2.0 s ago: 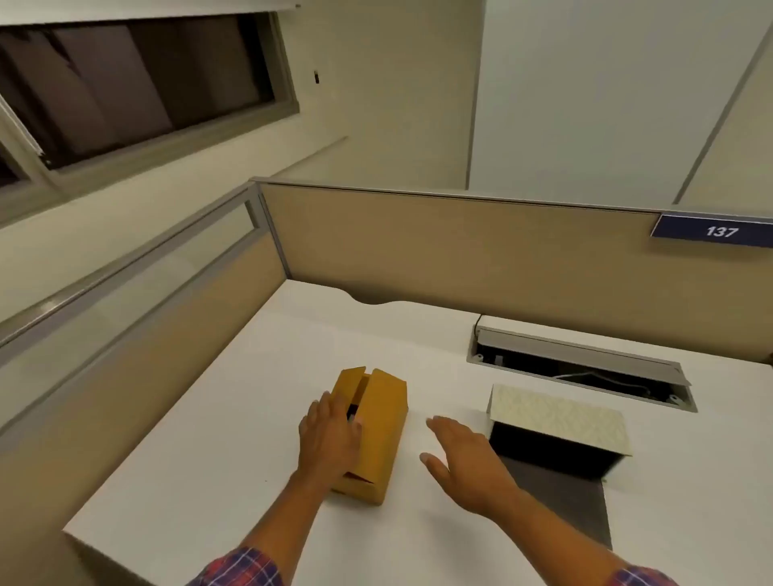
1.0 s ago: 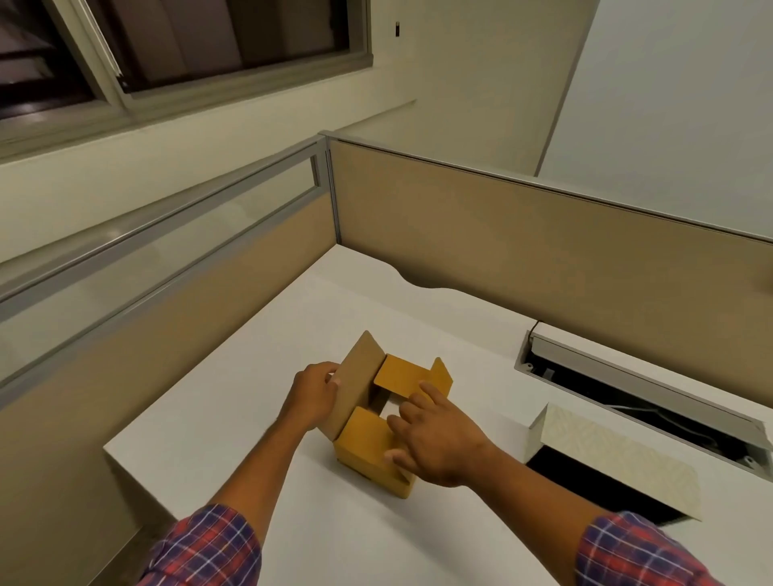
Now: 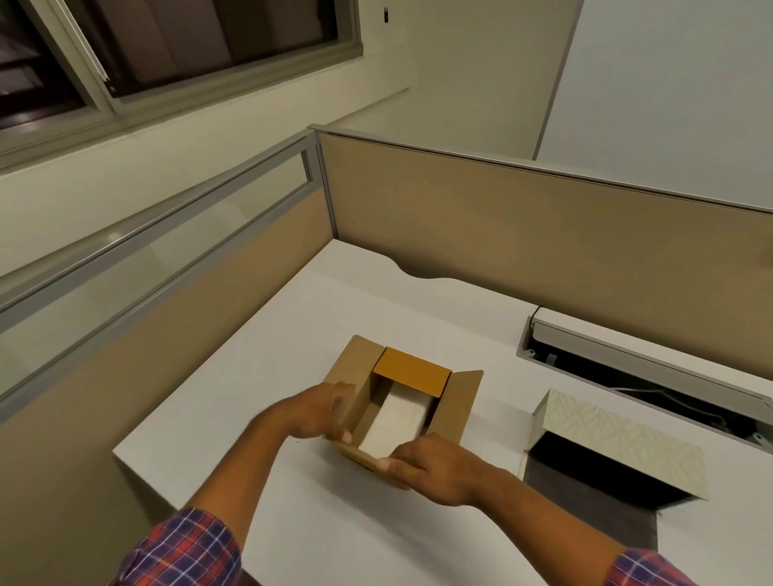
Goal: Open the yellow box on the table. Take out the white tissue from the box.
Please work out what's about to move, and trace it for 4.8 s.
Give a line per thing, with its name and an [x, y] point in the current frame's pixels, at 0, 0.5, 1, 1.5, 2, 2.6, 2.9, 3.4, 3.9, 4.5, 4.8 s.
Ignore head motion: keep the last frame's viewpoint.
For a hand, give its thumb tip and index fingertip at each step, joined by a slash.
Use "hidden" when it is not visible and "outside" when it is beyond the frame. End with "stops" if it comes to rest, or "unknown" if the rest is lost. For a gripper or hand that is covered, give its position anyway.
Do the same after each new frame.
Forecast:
yellow cardboard box: [394, 417] [388, 422] [392, 428] [390, 427] [394, 419] [395, 419] [394, 419] [394, 422] [391, 422] [375, 419] [375, 419]
stack of white tissues: [396, 420] [396, 420] [396, 420] [396, 420] [408, 410] [410, 413] [410, 414] [413, 418] [410, 414] [445, 379] [508, 378]
left hand: [349, 438]/[351, 385] [343, 464]/[349, 388] [345, 464]/[349, 387] [360, 446]/[357, 380] [417, 413]/[390, 409] [423, 422]/[394, 418] [427, 423]/[397, 418] [428, 417]/[414, 425] [423, 407]/[414, 414] [410, 349]/[429, 339] [438, 348]/[480, 334]
right hand: [382, 457]/[409, 482] [408, 400]/[431, 358] [424, 389]/[440, 371] [433, 402]/[442, 368] [430, 451]/[450, 403] [429, 459]/[449, 410] [431, 461]/[450, 410] [434, 462]/[453, 411] [441, 453]/[454, 410] [439, 450]/[488, 379] [477, 456]/[582, 394]

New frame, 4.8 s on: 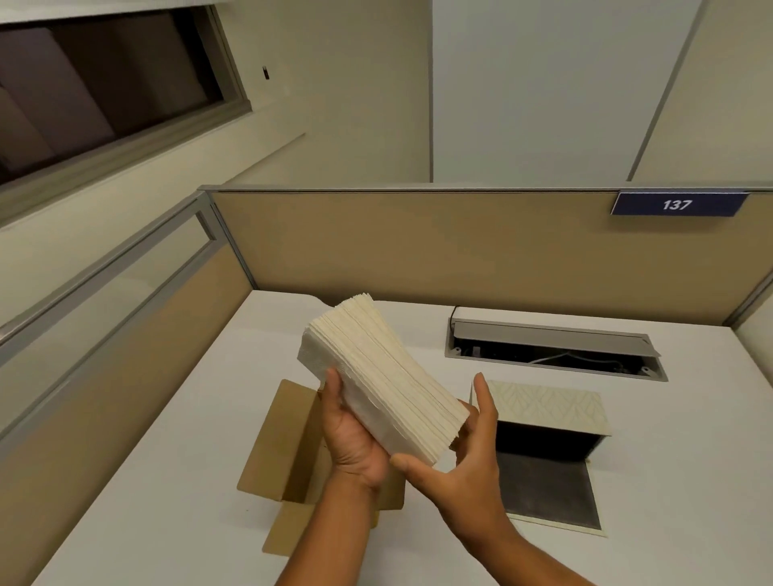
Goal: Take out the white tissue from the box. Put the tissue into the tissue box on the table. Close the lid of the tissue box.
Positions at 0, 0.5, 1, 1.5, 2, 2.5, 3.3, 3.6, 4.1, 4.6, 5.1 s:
stack of white tissues: [382, 381] [480, 401] [548, 475] [543, 482] [544, 470] [544, 472] [543, 471] [548, 470] [557, 481] stops
patterned tissue box with hinged lid: [541, 442] [541, 442] [541, 442] [541, 442] [541, 442] [541, 442] [541, 442] [541, 442] [541, 434] [542, 447] [545, 464]
left hand: [343, 371]/[381, 348] [406, 360]/[419, 349] [480, 453]/[485, 460] [478, 457]/[478, 473] [479, 451]/[479, 466] [479, 451]/[476, 465] [482, 452]/[479, 465] [484, 445]/[488, 458] [477, 408]/[491, 404] [472, 433]/[483, 426] [472, 464]/[482, 464]
right hand: [389, 461]/[470, 376] [521, 425]/[538, 401] [614, 478]/[598, 480] [598, 486]/[597, 495] [598, 478]/[595, 487] [597, 475]/[593, 482] [595, 474]/[588, 482] [604, 469]/[598, 475] [620, 422]/[605, 419] [627, 455]/[608, 449] [634, 487]/[611, 503]

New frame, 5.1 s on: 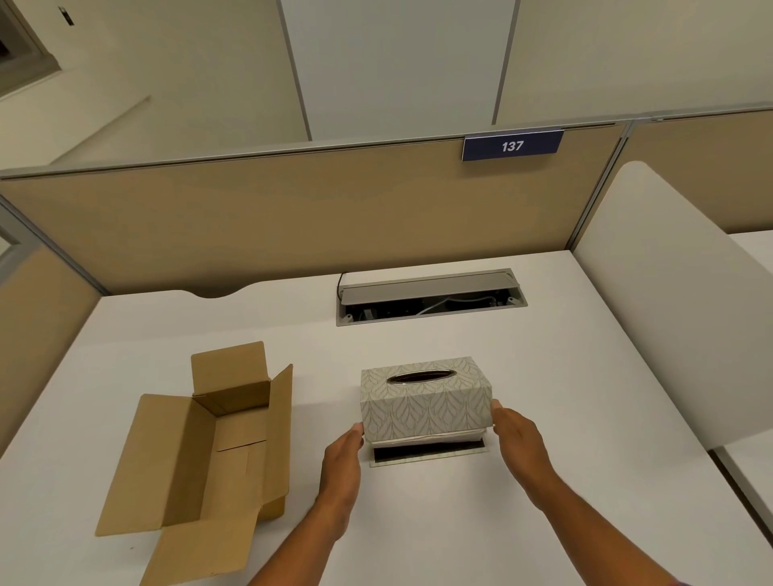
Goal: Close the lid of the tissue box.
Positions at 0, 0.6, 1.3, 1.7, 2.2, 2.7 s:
stack of white tissues: [428, 439] [427, 426] [426, 412] [427, 415] [427, 413] [423, 390]
left hand: [360, 427]/[371, 423] [357, 430]/[372, 435] [368, 441]/[376, 465] [371, 445]/[369, 449] [370, 440]/[369, 447] [368, 416]/[369, 430]
right hand: [497, 405]/[482, 424] [495, 407]/[496, 451] [492, 428]/[487, 458] [491, 432]/[487, 457] [489, 430]/[486, 459] [481, 406]/[477, 438]

